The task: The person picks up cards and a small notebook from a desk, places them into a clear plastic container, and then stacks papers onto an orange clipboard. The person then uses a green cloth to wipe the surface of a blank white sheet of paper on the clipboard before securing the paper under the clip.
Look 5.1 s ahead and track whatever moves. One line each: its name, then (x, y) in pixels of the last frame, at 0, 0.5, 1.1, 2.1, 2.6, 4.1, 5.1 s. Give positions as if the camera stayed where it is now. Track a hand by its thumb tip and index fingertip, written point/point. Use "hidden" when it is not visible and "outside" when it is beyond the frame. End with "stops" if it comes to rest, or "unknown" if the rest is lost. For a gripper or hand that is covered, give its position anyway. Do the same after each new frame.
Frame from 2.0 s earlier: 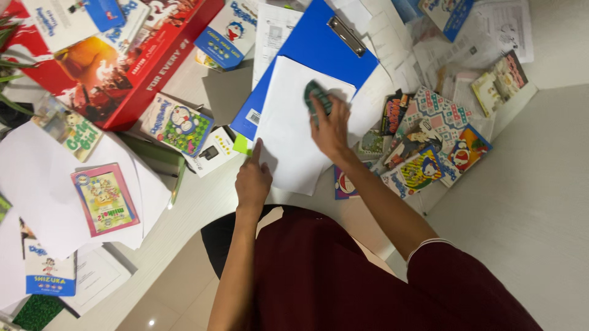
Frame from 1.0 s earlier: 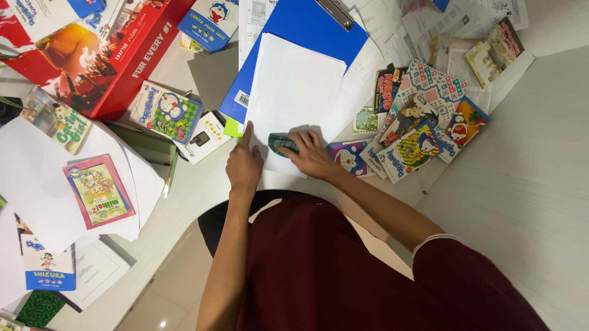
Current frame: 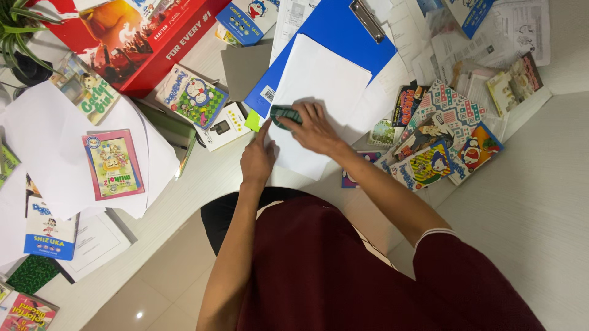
green plaid cloth: (285, 116) (312, 45) (288, 135) (306, 167) (304, 150) (326, 104) (383, 105)
stack of blank white paper: (316, 107) (312, 107) (313, 103) (315, 104) (311, 105) (328, 85) (312, 86)
left hand: (273, 145)/(268, 119) (274, 144)/(268, 118) (273, 143)/(268, 117) (273, 143)/(267, 118) (256, 153)/(255, 149) (306, 135)/(303, 130) (291, 150)/(299, 134)
right hand: (295, 131)/(279, 120) (307, 69)/(307, 43) (295, 151)/(281, 137) (315, 179)/(301, 172) (309, 166)/(297, 151) (323, 116)/(324, 93) (379, 102)/(398, 90)

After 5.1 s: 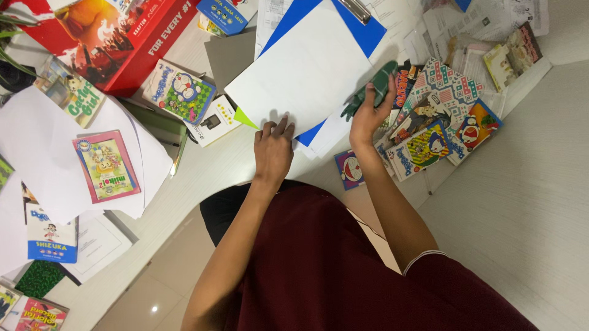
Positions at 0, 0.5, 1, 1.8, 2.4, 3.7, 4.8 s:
green plaid cloth: (375, 88) (283, 86) (327, 24) (341, 73) (335, 29) (295, 50) (289, 131)
left hand: (283, 141)/(290, 124) (289, 136)/(292, 125) (289, 137)/(292, 125) (289, 133)/(293, 126) (290, 138)/(293, 125) (268, 133)/(253, 122) (268, 133)/(256, 121)
right hand: (370, 86)/(389, 72) (291, 107)/(275, 88) (316, 49)/(319, 19) (329, 97)/(335, 70) (330, 59)/(328, 29) (292, 74)/(288, 46) (297, 148)/(279, 132)

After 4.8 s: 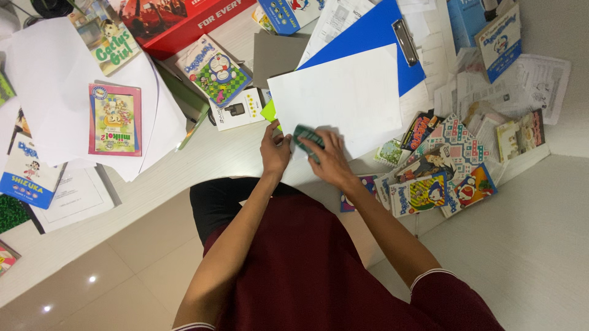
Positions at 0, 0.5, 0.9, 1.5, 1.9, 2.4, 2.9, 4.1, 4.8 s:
green plaid cloth: (308, 142) (325, 156) (388, 156) stops
stack of blank white paper: (336, 101) (339, 101) (346, 100) (364, 72) (365, 175) (322, 176) (324, 177) (366, 137) (408, 90)
left hand: (289, 137)/(281, 122) (290, 137)/(282, 125) (297, 135)/(288, 120) (301, 136)/(295, 121) (285, 172)/(302, 177) (254, 186)/(272, 191) (286, 146)/(291, 142) (337, 133)/(341, 120) (360, 92)/(364, 82)
right hand: (311, 159)/(299, 140) (324, 168)/(323, 151) (374, 163)/(391, 155) (357, 166)/(371, 153) (423, 183)/(415, 147) (339, 196)/(345, 188) (346, 197)/(352, 183) (388, 157)/(396, 142) (417, 127)/(429, 115)

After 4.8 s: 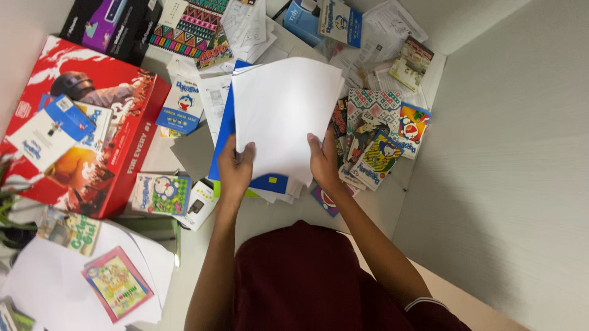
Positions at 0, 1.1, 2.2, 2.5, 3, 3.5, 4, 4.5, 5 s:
stack of blank white paper: (283, 120) (270, 128) (255, 141) (256, 142) (256, 141) (253, 135) (254, 128) (259, 128) (257, 124)
left hand: (251, 147)/(250, 138) (225, 129)/(227, 123) (230, 143)/(219, 121) (230, 143)/(219, 123) (228, 142)/(221, 131) (223, 143)/(223, 136) (223, 136)/(224, 129) (228, 134)/(229, 130) (226, 130)/(227, 126)
right hand: (310, 136)/(313, 121) (289, 144)/(293, 136) (282, 160)/(297, 141) (285, 158)/(297, 140) (285, 160)/(293, 145) (287, 150)/(300, 143) (273, 84)/(273, 72) (274, 82)/(273, 76) (273, 82)/(274, 79)

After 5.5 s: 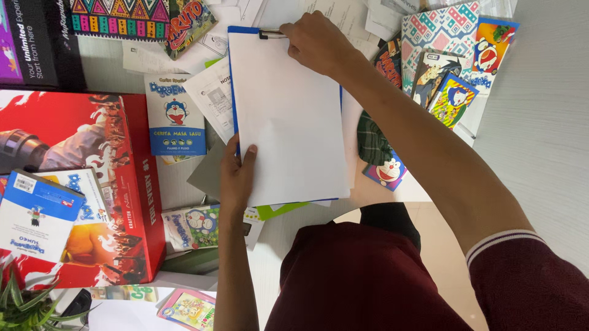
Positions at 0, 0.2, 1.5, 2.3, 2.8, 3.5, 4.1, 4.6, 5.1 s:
right hand: (297, 43)/(294, 35) (296, 45)/(290, 33) (296, 52)/(286, 34) (286, 104)/(287, 76) (300, 79)/(303, 52) (289, 54)/(280, 38) (289, 51)/(279, 32) (291, 53)/(279, 34) (292, 55)/(281, 37)

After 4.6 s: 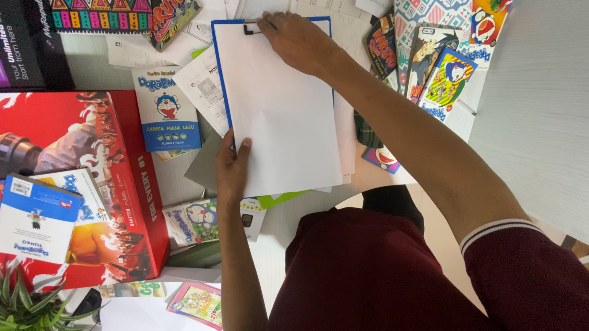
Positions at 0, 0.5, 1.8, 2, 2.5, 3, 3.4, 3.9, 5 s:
blue clipboard: (277, 106) (277, 106) (281, 113) (282, 112) (281, 113) (282, 111) (283, 110) (283, 110) (286, 116)
left hand: (248, 141)/(244, 126) (249, 139)/(245, 124) (262, 186)/(242, 171) (250, 193)/(238, 181) (253, 195)/(243, 182) (260, 196)/(250, 182) (257, 194)/(250, 181) (257, 193)/(249, 179) (299, 157)/(290, 134)
right hand: (280, 36)/(266, 16) (281, 38)/(268, 20) (318, 168)/(329, 139) (333, 173)/(341, 148) (333, 169)/(335, 154) (332, 166)/(335, 152) (333, 161)/(334, 150) (332, 165)/(335, 150) (315, 155)/(331, 123)

